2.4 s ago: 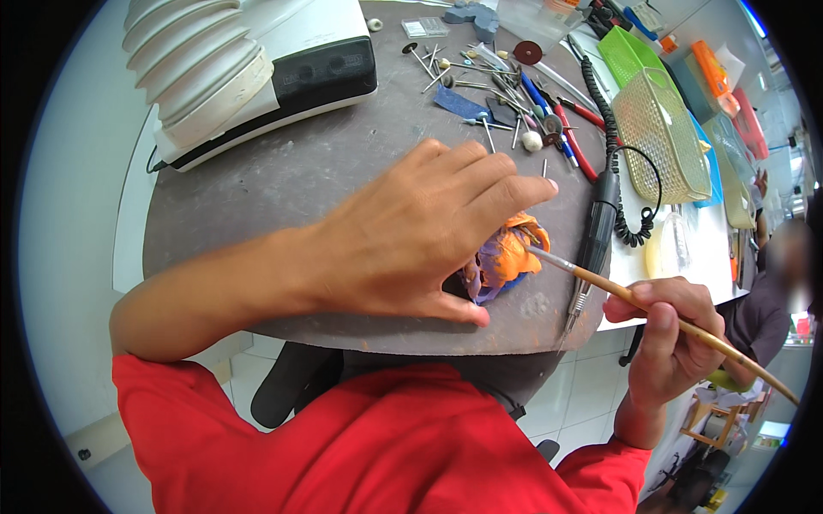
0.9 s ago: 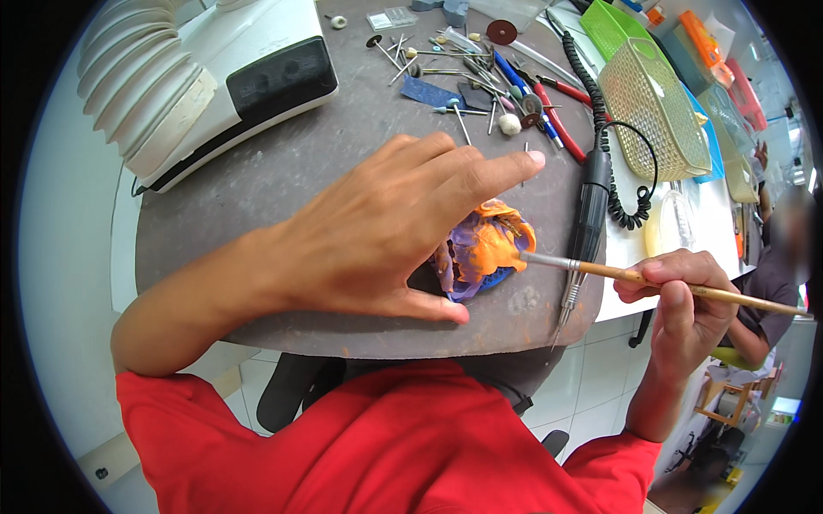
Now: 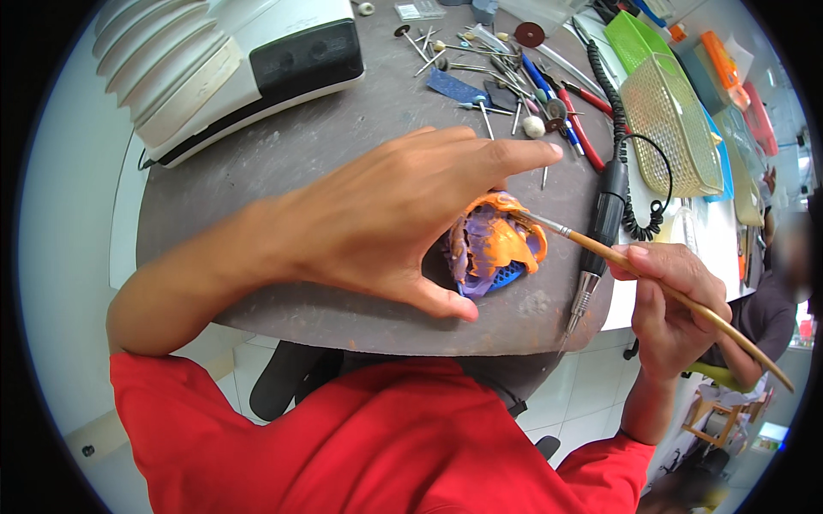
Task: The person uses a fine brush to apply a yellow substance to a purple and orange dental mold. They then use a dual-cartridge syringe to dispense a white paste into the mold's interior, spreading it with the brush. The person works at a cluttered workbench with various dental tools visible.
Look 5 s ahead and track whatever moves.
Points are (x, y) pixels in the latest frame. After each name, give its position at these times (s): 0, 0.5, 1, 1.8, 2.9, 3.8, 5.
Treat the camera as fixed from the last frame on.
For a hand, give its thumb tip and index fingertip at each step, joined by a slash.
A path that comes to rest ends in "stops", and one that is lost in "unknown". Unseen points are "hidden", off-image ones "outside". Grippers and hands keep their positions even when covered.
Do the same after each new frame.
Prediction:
wooden-handled fine brush: (662, 285) (700, 196) (571, 31) stops
white dual-cartridge dispensing gun: hidden outside outside outside (677, 16) (730, 399) hidden
left hand: (458, 296)/(565, 154) (468, 300)/(550, 160) (493, 259)/(544, 170) (449, 160)/(496, 94) unknown
right hand: (628, 279)/(629, 251) (716, 182)/(698, 183) (647, 69)/(658, 82) outside (679, 227)/(721, 175) unknown

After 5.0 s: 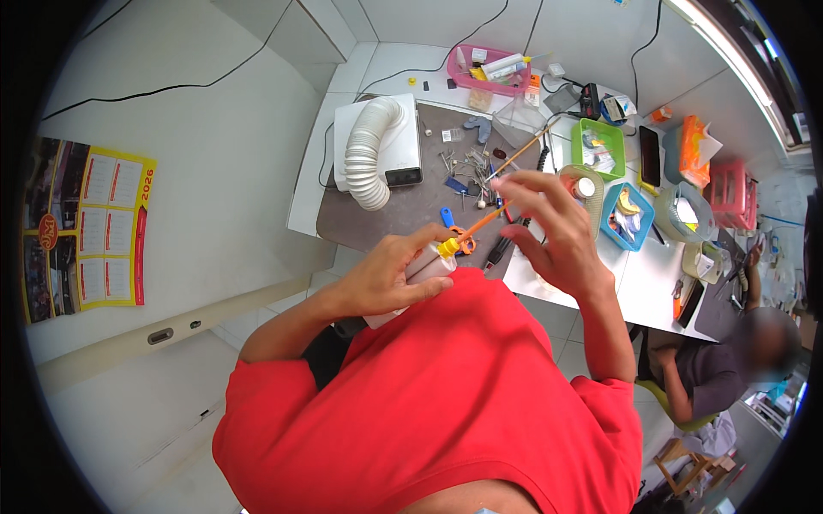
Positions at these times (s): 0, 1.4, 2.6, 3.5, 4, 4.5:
white dual-cartridge dispensing gun: (409, 280) hidden (376, 257) (393, 233) (404, 218) (395, 233)
orange-filled mixing tip with yellow base: (473, 227) (474, 271) (412, 174) (434, 182) (446, 183) (444, 197)
left hand: (448, 283)/(452, 252) (468, 276)/(475, 277) (433, 176)/(445, 195) (430, 204)/(427, 200) (423, 226)/(421, 195) (420, 232)/(419, 217)
right hand: (505, 223)/(503, 191) (479, 276)/(482, 268) (425, 239)/(429, 224) (407, 231)/(413, 221) (425, 219)/(423, 207) (450, 196)/(447, 202)

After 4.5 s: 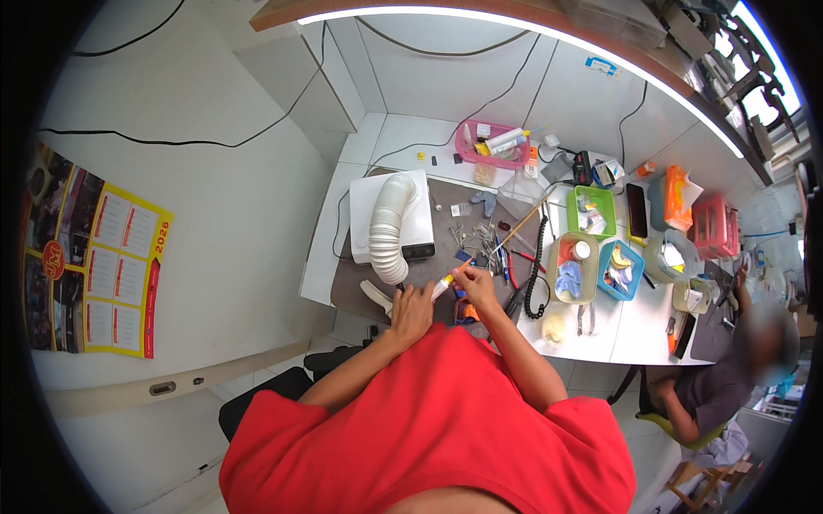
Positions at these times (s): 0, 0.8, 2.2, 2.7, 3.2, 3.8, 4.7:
white dual-cartridge dispensing gun: (409, 305) (403, 296) (388, 279) stops
orange-filled mixing tip with yellow base: (457, 271) (484, 241) stops
clear bag of small yellow tips: hidden (518, 148) (484, 207) (472, 208) (481, 216) (482, 191) (484, 151)
left hand: (431, 302)/(429, 288) (426, 288)/(425, 267) (460, 192)/(483, 189) (447, 189)/(476, 181) (469, 205)/(475, 203) (496, 156)/(494, 125) outside
right hand: (456, 267)/(453, 273) (517, 154)/(520, 155) (507, 216)/(499, 203) (493, 228)/(491, 218) (534, 244)/(537, 244) (539, 265)/(537, 277) outside

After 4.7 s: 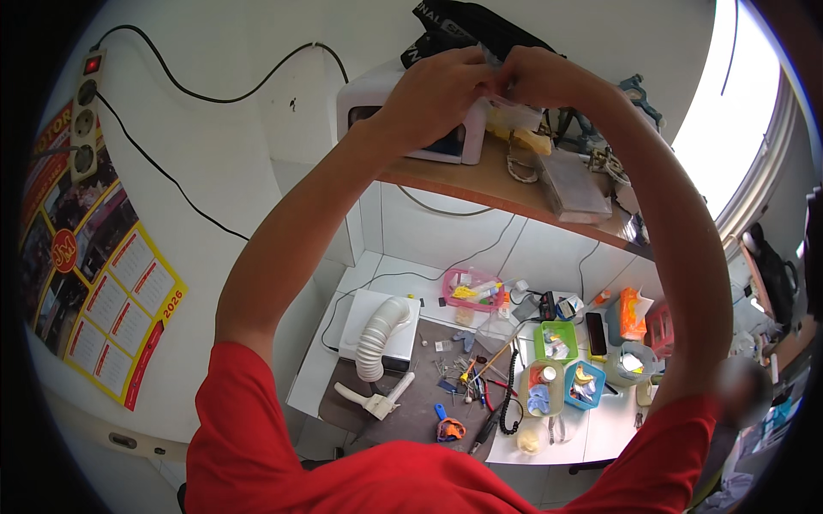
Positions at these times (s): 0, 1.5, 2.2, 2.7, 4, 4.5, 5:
clear mixing tip with yellow base: hidden (443, 392) (438, 439) (449, 440) (453, 440) (458, 448) (463, 429)
left hand: (482, 89)/(487, 85) (440, 391)/(437, 399) (443, 439)/(442, 445) (451, 439)/(450, 443) (455, 439)/(457, 442) (468, 447)/(462, 458) (442, 418)/(433, 406)
right hand: (507, 91)/(503, 92) (485, 406)/(486, 405) (486, 443)/(480, 442) (477, 440)/(477, 434) (480, 440)/(483, 436) (485, 447)/(486, 442) (474, 438)/(474, 436)

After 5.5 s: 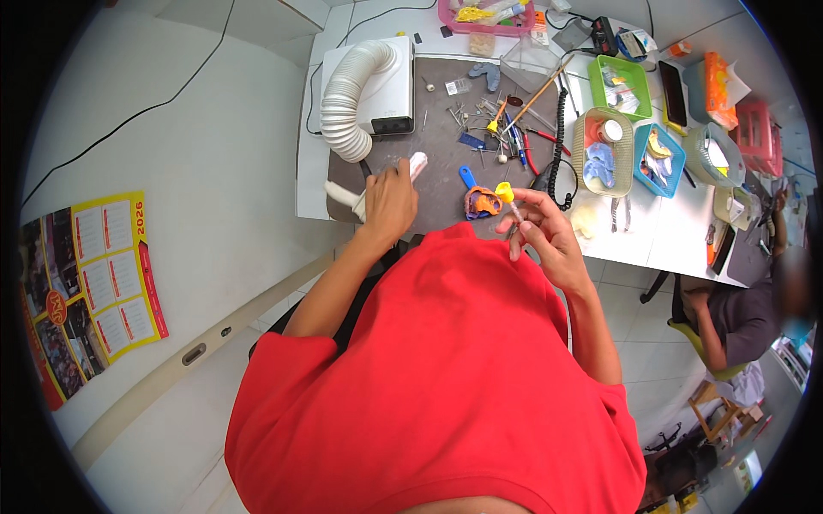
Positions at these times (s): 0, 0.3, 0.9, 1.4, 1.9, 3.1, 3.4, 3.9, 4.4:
white dual-cartridge dispensing gun: (386, 195) (406, 237) (413, 253) (413, 256) (413, 257) (382, 240) (376, 242) (379, 243) (418, 274)
clear mixing tip with yellow base: (511, 203) (511, 207) (486, 222) (476, 233) (473, 241) (498, 247) (491, 247) (501, 235) (480, 264)
left hand: (410, 185)/(404, 172) (433, 239)/(418, 208) (441, 263)/(440, 216) (438, 270)/(439, 221) (436, 269)/(435, 222) (448, 264)/(448, 213) (452, 261)/(452, 212) (448, 259)/(449, 214) (448, 290)/(452, 250)
right hand: (524, 222)/(509, 198) (522, 219)/(500, 198) (498, 234)/(478, 204) (489, 245)/(472, 216) (503, 240)/(473, 230) (507, 256)/(508, 234) (498, 260)/(502, 233) (515, 246)/(525, 228) (507, 271)/(488, 246)

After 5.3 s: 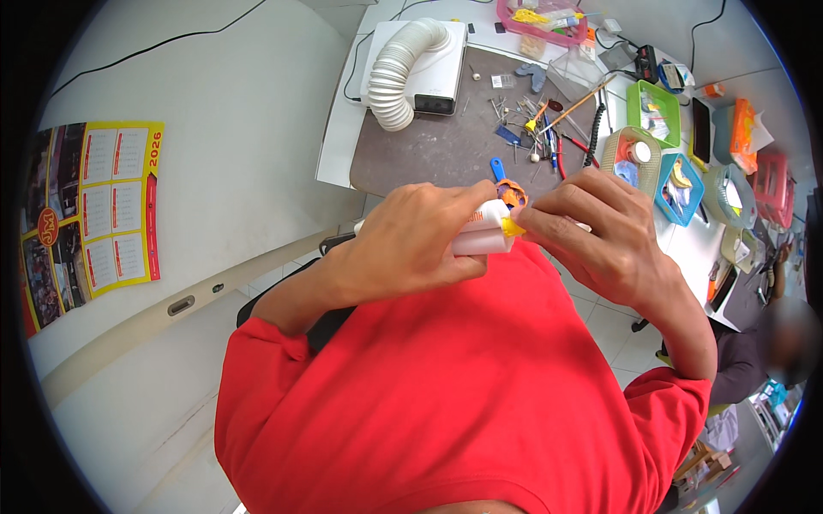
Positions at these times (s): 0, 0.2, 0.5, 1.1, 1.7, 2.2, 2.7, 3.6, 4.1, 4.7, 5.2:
wooden-handled fine brush: (574, 108) (574, 108) (574, 108) (574, 108) (595, 145) (640, 268) (617, 244) (602, 298) (602, 293) (522, 264) (518, 206)
white dual-cartridge dispensing gun: (457, 233) (452, 234) (438, 233) (395, 180) (402, 172) stops
clear mixing tip with yellow base: (518, 226) (516, 229) (487, 230) (463, 161) (464, 145) stops
left hand: (477, 255)/(487, 206) (470, 254)/(474, 211) (457, 252)/(454, 220) (441, 182)/(434, 165) (448, 205)/(454, 183) (464, 275)/(472, 260) (440, 280)/(446, 270) (458, 251)/(459, 243) (487, 251)/(491, 231) (502, 205)/(502, 167) (505, 214)/(506, 176)
right hand: (542, 237)/(530, 217) (534, 231)/(522, 216) (504, 235)/(497, 218) (571, 131)/(577, 138) (588, 154)/(585, 161) (622, 275)/(627, 271) (601, 271)/(609, 262) (625, 259)/(628, 255) (621, 259)/(624, 255) (553, 247)/(555, 241) (538, 194)/(539, 197)

